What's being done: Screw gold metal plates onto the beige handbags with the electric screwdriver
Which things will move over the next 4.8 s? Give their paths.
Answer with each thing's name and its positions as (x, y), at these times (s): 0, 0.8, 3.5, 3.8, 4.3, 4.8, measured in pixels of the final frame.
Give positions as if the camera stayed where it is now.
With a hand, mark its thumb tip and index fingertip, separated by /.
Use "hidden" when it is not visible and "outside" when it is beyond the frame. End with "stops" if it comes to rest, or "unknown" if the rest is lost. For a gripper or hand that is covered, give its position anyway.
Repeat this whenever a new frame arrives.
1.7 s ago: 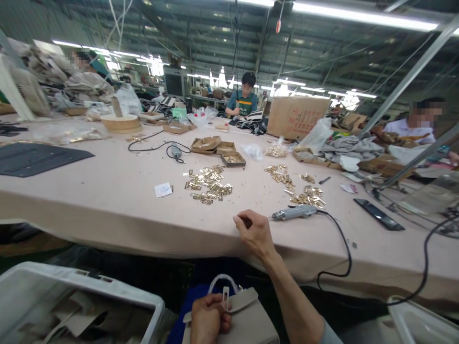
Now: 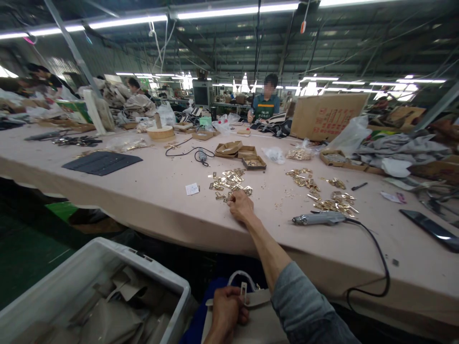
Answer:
beige handbag: (251, 320) (252, 321) hidden (251, 327) (249, 326) (249, 330)
gold metal plate: hidden hidden (251, 277) (255, 283) (248, 287) (247, 289)
right hand: (229, 201)/(230, 202) (230, 203)/(231, 199) (249, 262)/(248, 260) (254, 272)/(253, 272) (249, 278)/(247, 280) (247, 282)/(246, 281)

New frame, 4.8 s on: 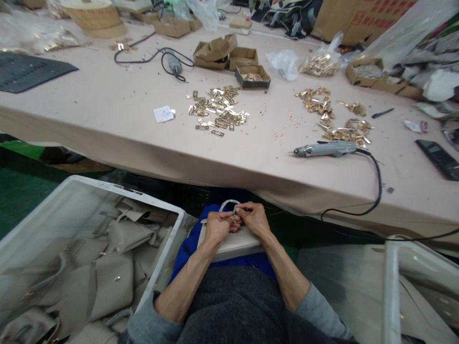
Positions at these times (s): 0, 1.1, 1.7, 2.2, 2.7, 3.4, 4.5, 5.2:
beige handbag: (235, 241) (235, 242) (236, 243) (236, 243) (236, 243) (235, 245) (247, 234) (248, 233)
grey electric screwdriver: (327, 149) (327, 149) (327, 149) (327, 149) (327, 149) (327, 149) (329, 146) (338, 141)
right hand: (236, 209)/(235, 208) (239, 217)/(234, 209) (239, 216)/(235, 209) (240, 216)/(235, 209) (238, 213)/(235, 213) (237, 213)/(236, 214) (325, 138)/(352, 147) (368, 116)/(349, 127)

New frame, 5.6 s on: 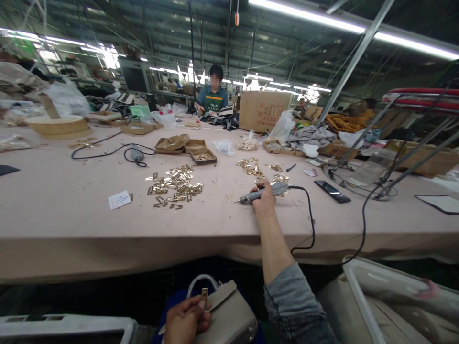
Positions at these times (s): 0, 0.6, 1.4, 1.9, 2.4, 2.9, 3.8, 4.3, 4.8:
beige handbag: (222, 316) (222, 316) (222, 317) (214, 327) (208, 336) (206, 339) (215, 337) (220, 321) (222, 314)
grey electric screwdriver: (264, 193) (265, 195) (267, 194) (260, 239) (229, 263) (224, 267) (231, 273) (269, 190) (265, 195)
left hand: (207, 299)/(205, 298) (207, 299)/(205, 298) (207, 299)/(205, 300) (209, 298)/(208, 300) (208, 299)/(206, 301) (208, 301)/(207, 302) (211, 307)/(210, 313) (209, 300)/(206, 297) (209, 297)/(205, 295)
right hand: (269, 177)/(264, 185) (271, 178)/(264, 186) (272, 178)/(267, 187) (252, 223)/(252, 231) (213, 257)/(215, 266) (202, 268)/(207, 275) (201, 310)/(212, 293) (269, 176)/(270, 181) (265, 181)/(266, 187)

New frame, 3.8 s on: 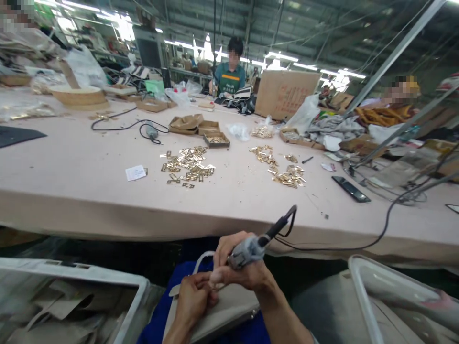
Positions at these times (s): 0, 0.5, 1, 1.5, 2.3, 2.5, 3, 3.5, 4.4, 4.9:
beige handbag: (219, 308) (224, 295) (225, 289) (226, 289) (226, 290) (225, 291) (219, 298) (215, 304) (212, 309) (212, 310)
grey electric screwdriver: (242, 255) (284, 181) (279, 185) (278, 185) (281, 188) (281, 188) (290, 203) (246, 249) (238, 254) (239, 254)
left hand: (217, 281)/(215, 287) (215, 275)/(211, 273) (214, 273)/(210, 271) (215, 273)/(211, 271) (215, 275)/(211, 272) (215, 275)/(211, 272) (214, 271)/(213, 272) (214, 274)/(213, 272) (211, 282)/(212, 272) (213, 281)/(212, 273)
right hand: (213, 284)/(223, 271) (286, 166)/(286, 171) (281, 171)/(281, 178) (279, 171)/(280, 178) (286, 172)/(284, 180) (285, 173)/(284, 180) (289, 188)/(288, 194) (239, 234)/(243, 239) (232, 241)/(236, 245) (233, 240)/(238, 245)

